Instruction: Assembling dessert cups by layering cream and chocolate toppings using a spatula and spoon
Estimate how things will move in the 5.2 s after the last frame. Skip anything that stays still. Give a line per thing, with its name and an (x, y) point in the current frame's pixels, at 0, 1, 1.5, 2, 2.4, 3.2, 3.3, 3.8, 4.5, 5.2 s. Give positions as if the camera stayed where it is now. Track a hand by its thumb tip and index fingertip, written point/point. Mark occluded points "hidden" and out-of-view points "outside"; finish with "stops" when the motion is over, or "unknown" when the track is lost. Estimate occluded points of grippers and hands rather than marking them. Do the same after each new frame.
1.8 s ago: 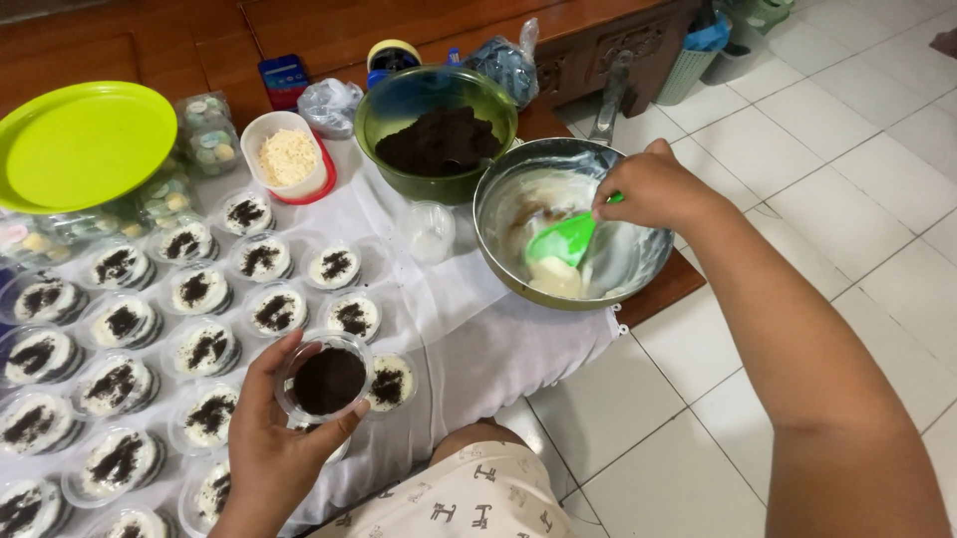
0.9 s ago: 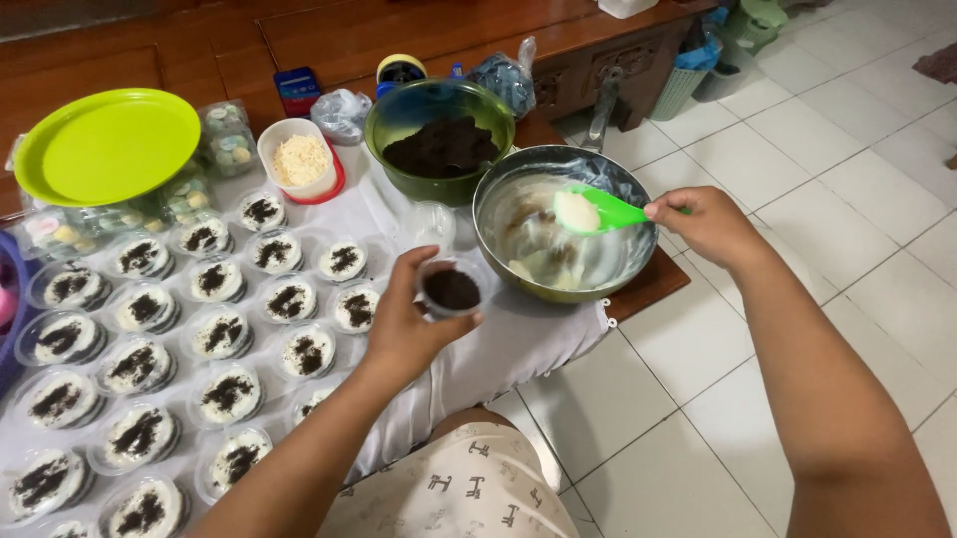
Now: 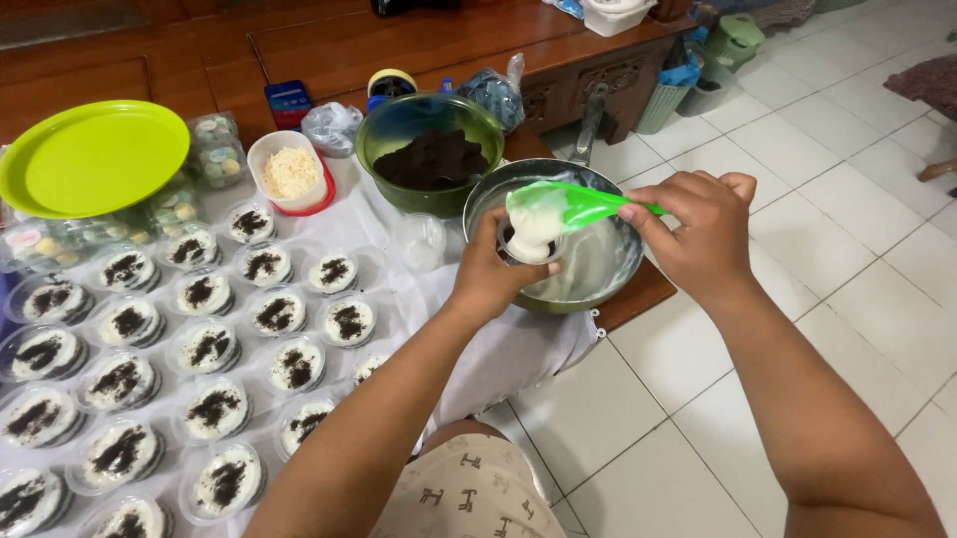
green plastic spatula: (589, 205) (579, 206) (588, 206) (597, 201) (599, 203) (588, 230) (591, 228) (592, 223) (590, 266) (403, 333)
clear plastic cup with layered dessert: (528, 242) (522, 255) (527, 256) (524, 254) (521, 256) (520, 260) (523, 261) (523, 265) (503, 280) (302, 235)
left hand: (559, 266)/(516, 211) (557, 274)/(518, 230) (560, 280)/(522, 234) (555, 279)/(517, 225) (556, 285)/(520, 231) (556, 287)/(511, 229) (555, 290)/(511, 226) (553, 284)/(514, 240) (533, 312)/(489, 249) (347, 257)/(280, 207)
right hand: (622, 205)/(624, 198) (624, 212)/(628, 207) (624, 218)/(629, 210) (632, 216)/(633, 215) (638, 217)/(637, 216) (624, 237)/(630, 232) (626, 238)/(635, 234) (624, 232)/(628, 232) (632, 254)/(634, 253) (465, 187)/(481, 182)

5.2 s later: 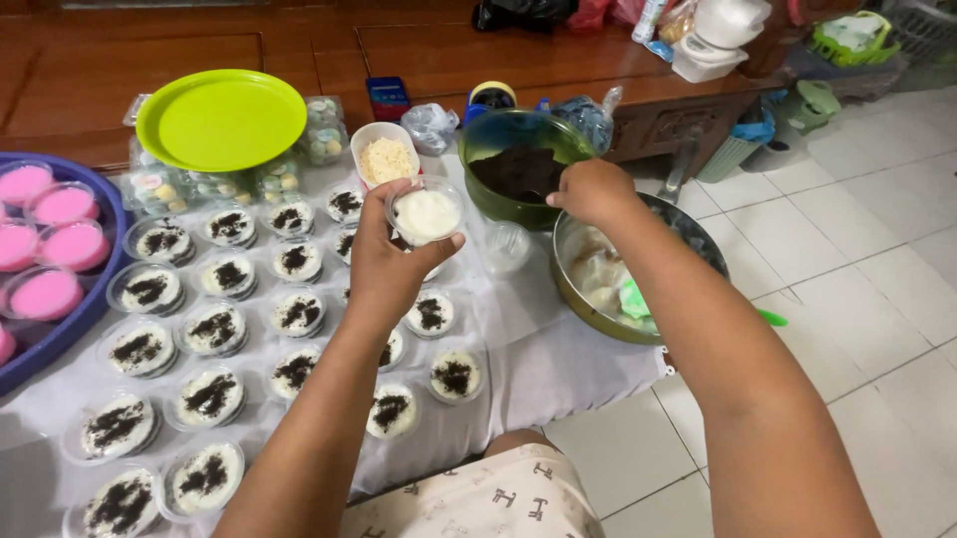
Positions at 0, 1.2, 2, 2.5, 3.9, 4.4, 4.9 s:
metal spoon: hidden (562, 166) (482, 188) (488, 185) (531, 163) (469, 194) (545, 165)
clear plastic cup with layered dessert: (426, 215) (425, 216) (420, 220) (427, 223) (419, 223) (415, 225) (397, 222)
left hand: (465, 242)/(409, 186) (463, 237)/(416, 187) (459, 239)/(413, 194) (458, 241)/(414, 196) (451, 244)/(407, 196) (453, 243)/(407, 197) (435, 238)/(391, 198)
right hand: (552, 197)/(566, 194) (597, 174)/(597, 175) (528, 196)/(528, 193) (531, 195)/(533, 193) (570, 179)/(570, 178) (510, 199)/(517, 200) (578, 168)/(577, 171)

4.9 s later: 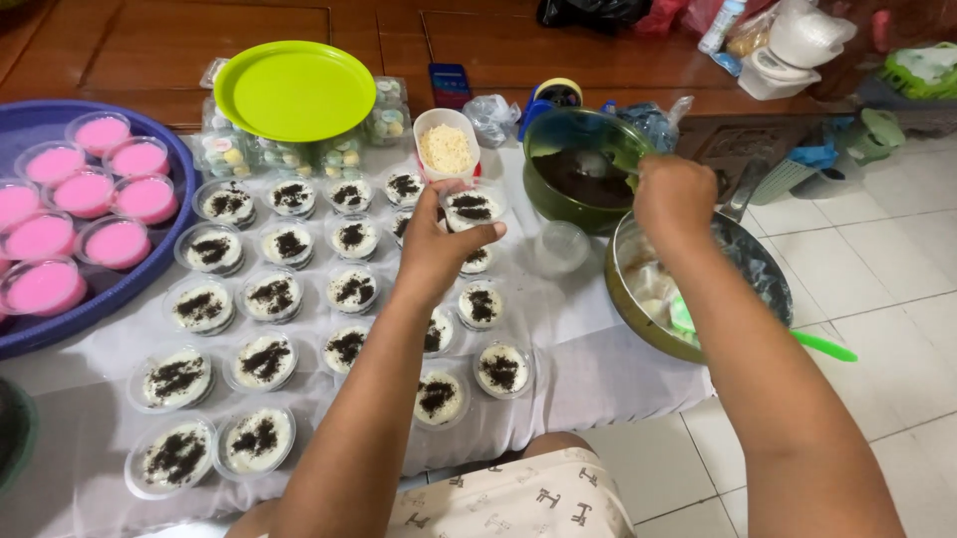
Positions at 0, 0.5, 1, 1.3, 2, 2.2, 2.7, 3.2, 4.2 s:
clear plastic cup with layered dessert: (471, 209) (439, 183) (460, 197) (463, 198) (451, 206) stops
empty clear plastic cup: (561, 248) (561, 248) (561, 248) (561, 248) (561, 248) (561, 248) (564, 242) (564, 243) (451, 213)
left hand: (504, 229)/(462, 185) (467, 201)/(417, 151) (477, 203)/(434, 175) (480, 211)/(432, 178) (548, 240)/(520, 195) (560, 271)/(544, 223) (558, 265)/(537, 224) (560, 266)/(536, 240) (471, 248)/(442, 188)
right hand: (645, 177)/(643, 179) (567, 343)/(564, 285) (478, 498)/(473, 424) (488, 479)/(478, 415) (500, 498)/(488, 401) (527, 472)/(501, 397) (547, 458)/(523, 384) (554, 452)/(527, 381) (620, 198)/(622, 195)

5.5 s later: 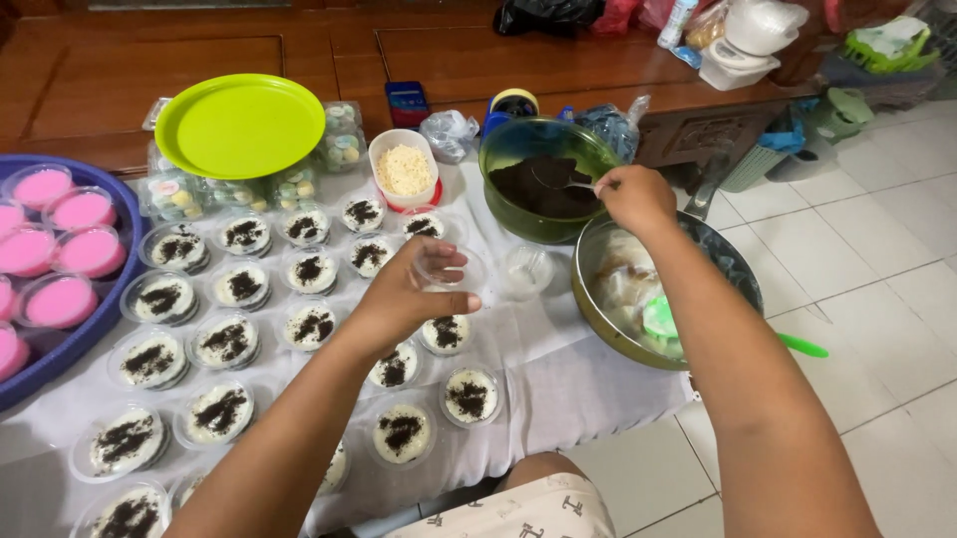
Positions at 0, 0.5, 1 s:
empty clear plastic cup: (447, 269) (496, 214) (468, 224)
left hand: (482, 301)/(457, 252) (525, 236)/(495, 196) (490, 241)/(462, 209)

